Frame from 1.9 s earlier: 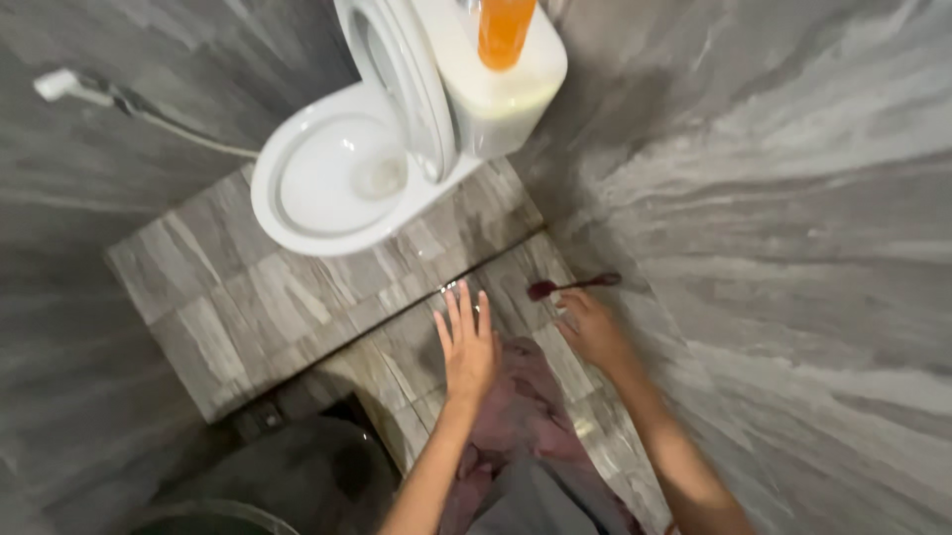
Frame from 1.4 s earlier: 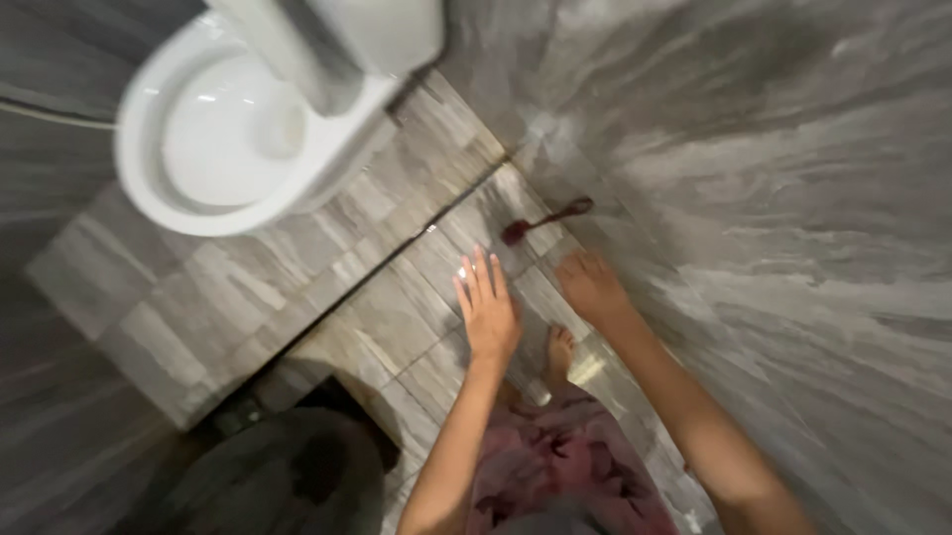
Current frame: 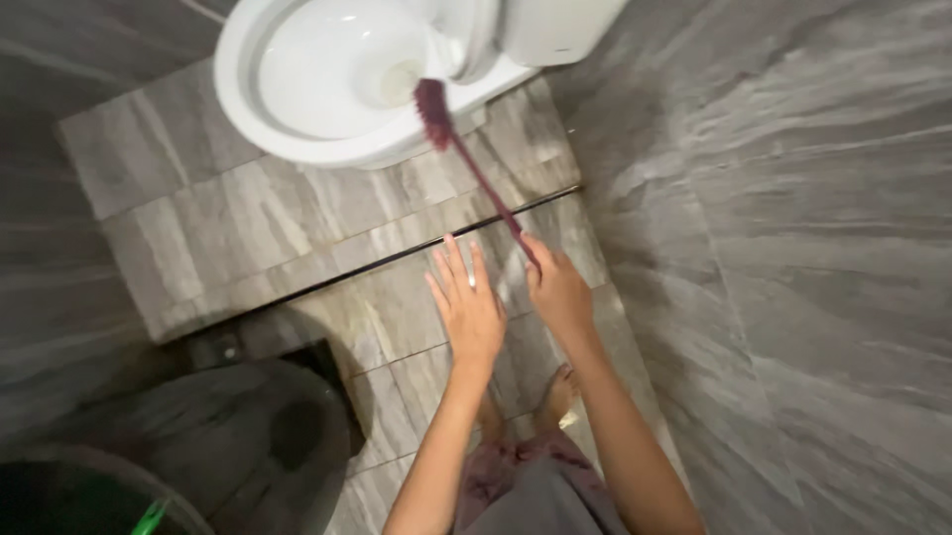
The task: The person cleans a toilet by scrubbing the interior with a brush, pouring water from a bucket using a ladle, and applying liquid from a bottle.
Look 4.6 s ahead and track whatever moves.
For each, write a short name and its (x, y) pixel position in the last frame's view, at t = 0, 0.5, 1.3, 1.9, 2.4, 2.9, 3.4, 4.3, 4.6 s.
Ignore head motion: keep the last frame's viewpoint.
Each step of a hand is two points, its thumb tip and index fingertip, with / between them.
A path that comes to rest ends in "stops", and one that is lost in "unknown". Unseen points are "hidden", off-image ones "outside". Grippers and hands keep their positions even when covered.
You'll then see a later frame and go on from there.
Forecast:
maroon long-handled toilet brush: (483, 183) (460, 170) (446, 170) (474, 179) (493, 193) (435, 187) (415, 175) (380, 171) (401, 160)
left hand: (489, 297)/(469, 245) (461, 278)/(438, 231) (457, 295)/(434, 253) (456, 293)/(435, 250) (455, 290)/(438, 252) (414, 292)/(383, 259) (388, 315)/(356, 279) (330, 298)/(291, 273) (318, 311)/(279, 280)
right hand: (527, 264)/(524, 234) (506, 258)/(502, 225) (507, 254)/(500, 221) (521, 265)/(521, 232) (497, 261)/(510, 229) (419, 238)/(441, 212) (373, 221)/(405, 201) (326, 224)/(367, 208) (355, 209)/(395, 190)

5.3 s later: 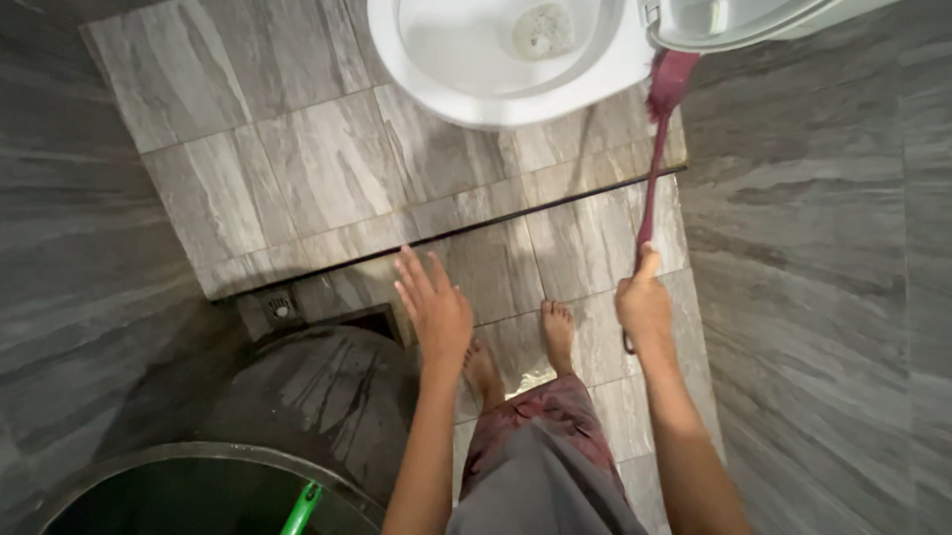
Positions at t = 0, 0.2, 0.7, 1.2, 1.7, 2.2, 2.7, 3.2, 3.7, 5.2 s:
maroon long-handled toilet brush: (652, 186) (632, 181) (589, 185) (548, 196) (558, 195) (537, 152) (529, 167) (521, 164) (544, 174) (534, 185)
left hand: (455, 288)/(429, 253) (459, 286)/(435, 250) (469, 278)/(448, 239) (468, 289)/(443, 250) (469, 294)/(443, 255) (507, 283)/(488, 245) (534, 289)/(510, 251) (564, 276)/(541, 236) (558, 276)/(541, 232) (554, 281)/(527, 241)
right hand: (628, 281)/(649, 246) (635, 292)/(648, 257) (572, 296)/(592, 264) (554, 303)/(564, 271) (575, 304)/(590, 267) (587, 240)/(598, 236) (619, 239)/(621, 235) (604, 231)/(608, 227) (619, 239)/(621, 237) (600, 280)/(592, 238)

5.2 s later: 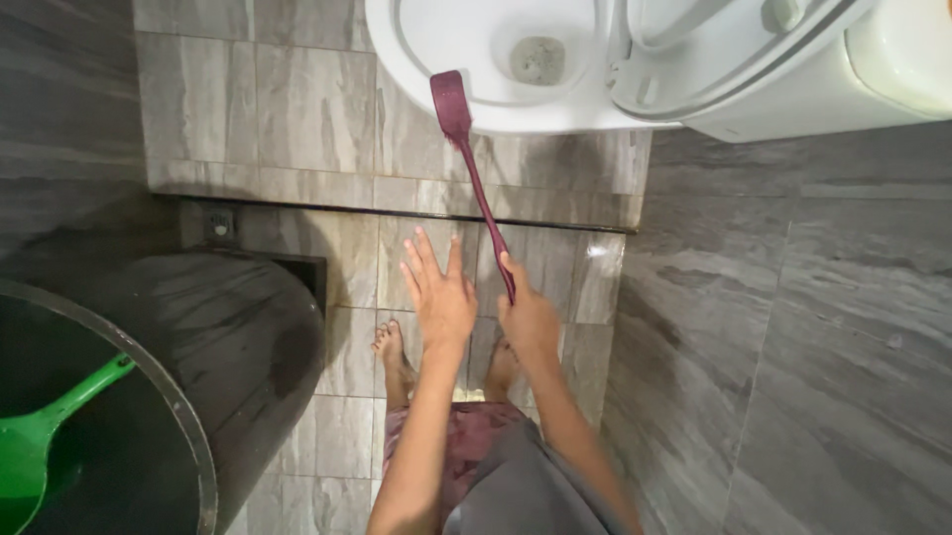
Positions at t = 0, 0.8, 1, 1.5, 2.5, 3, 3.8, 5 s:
maroon long-handled toilet brush: (479, 190) (521, 183) (458, 177) (439, 152) (428, 72) (430, 53) (437, 133) (436, 93)
left hand: (465, 281)/(452, 237) (410, 266)/(397, 224) (385, 250)/(374, 207) (359, 200)/(348, 154) (350, 163)/(337, 115) (354, 182)/(340, 134) (361, 213)/(347, 166) (365, 204)/(354, 160)
right hand: (509, 297)/(514, 256) (503, 285)/(518, 248) (474, 279)/(479, 242) (457, 253)/(460, 210) (447, 188)/(452, 146) (452, 166)/(455, 126) (458, 238)/(460, 198) (462, 200)/(463, 161)

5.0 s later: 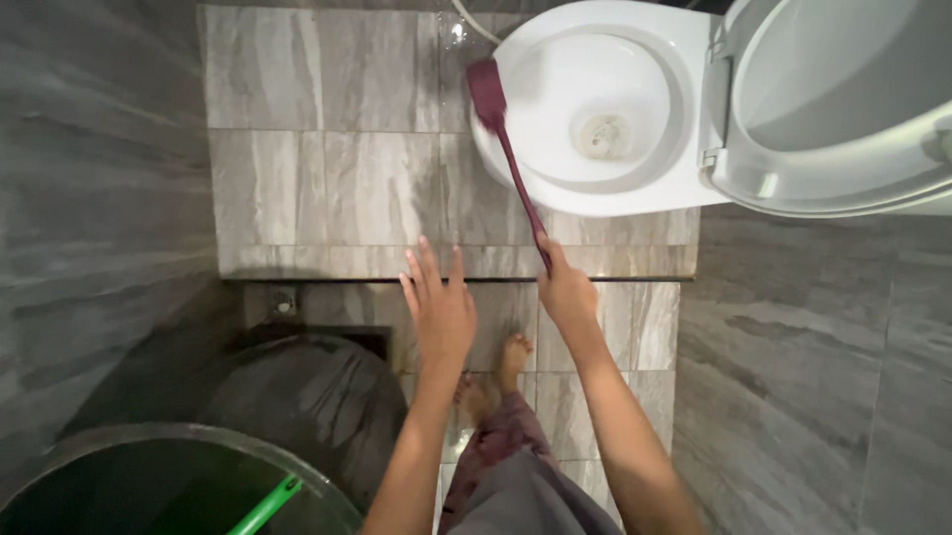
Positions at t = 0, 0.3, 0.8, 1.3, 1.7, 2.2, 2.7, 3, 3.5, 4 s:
maroon long-handled toilet brush: (516, 175) (506, 179) (501, 162) (499, 175) (484, 160) (498, 154) (480, 229) (514, 162) (508, 164) (524, 111)
left hand: (463, 287)/(453, 248) (476, 269)/(466, 226) (483, 231)/(473, 188) (480, 231)/(471, 189) (463, 258)/(455, 220) (470, 279)/(460, 234) (448, 290)/(435, 251) (455, 283)/(441, 240) (469, 291)/(458, 246) (481, 276)/(473, 230)
right hand: (545, 273)/(545, 236) (535, 275)/(532, 233) (532, 276)/(534, 229) (524, 277)/(527, 238) (509, 267)/(509, 229) (516, 259)/(519, 224) (514, 314)/(517, 283) (526, 271)/(531, 234) (525, 268)/(530, 230) (533, 223)/(537, 186)

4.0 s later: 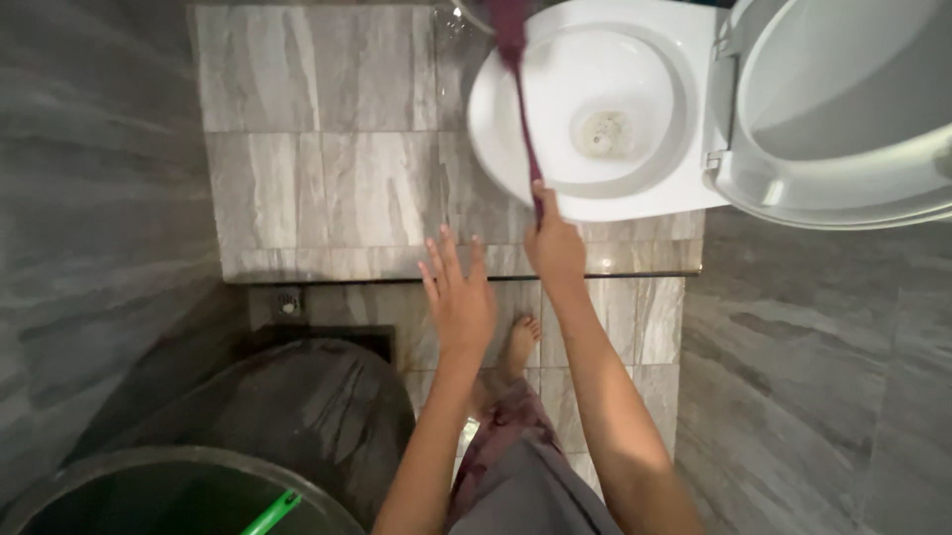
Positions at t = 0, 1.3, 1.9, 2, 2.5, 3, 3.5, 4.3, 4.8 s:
maroon long-handled toilet brush: (524, 111) (642, 109) (675, 106) (676, 88) (685, 77) (681, 90) (671, 111) (660, 202) (664, 122)
left hand: (482, 282)/(473, 235) (532, 183)/(536, 131) (597, 187)/(617, 137) (594, 188)/(616, 142) (569, 191)/(585, 145) (576, 189)/(593, 142) (577, 205)/(595, 157) (606, 222)/(620, 172) (606, 224)/(620, 176)
right hand: (535, 225)/(537, 188) (609, 213)/(628, 176) (644, 215)/(664, 178) (651, 199)/(669, 159) (653, 194)/(667, 156) (648, 209)/(663, 175) (660, 222)/(668, 187) (654, 309)/(662, 276) (653, 241)/(664, 203)

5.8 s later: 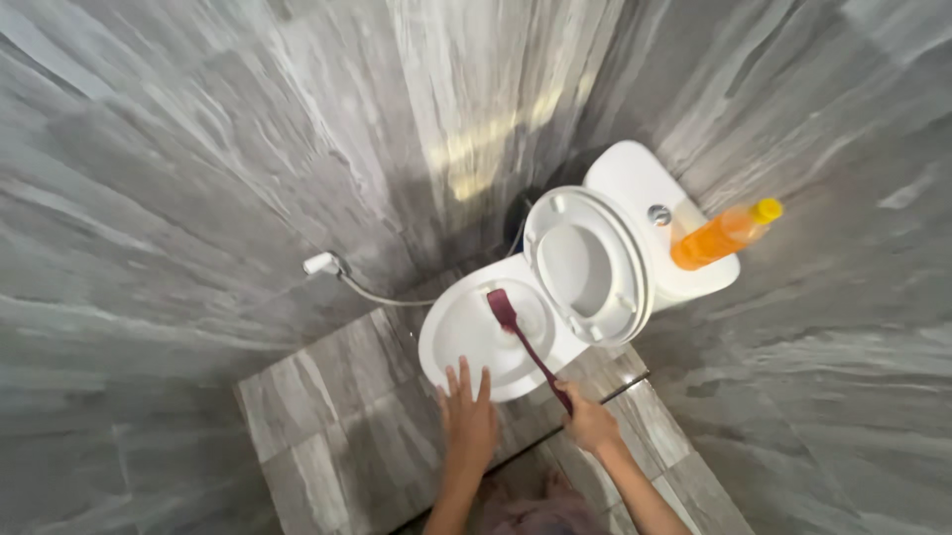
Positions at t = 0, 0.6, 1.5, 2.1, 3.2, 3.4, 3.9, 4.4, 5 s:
maroon long-handled toilet brush: (537, 360) (531, 362) (513, 341) (507, 265) (510, 291) (511, 291) (504, 312) (543, 321) (519, 307)
left hand: (491, 405)/(484, 369) (444, 367)/(445, 332) (451, 280)/(475, 248) (453, 257)/(467, 224) (439, 261)/(454, 232) (439, 262)/(454, 233) (441, 273)/(459, 244) (445, 283)/(466, 254) (443, 287)/(465, 258)
right hand: (562, 414)/(557, 379) (537, 409)/(542, 378) (470, 387)/(505, 370) (422, 264)/(449, 278) (446, 323)/(473, 316) (446, 328)/(475, 317) (458, 366)/(484, 346) (482, 377)/(505, 361) (469, 366)/(492, 348)

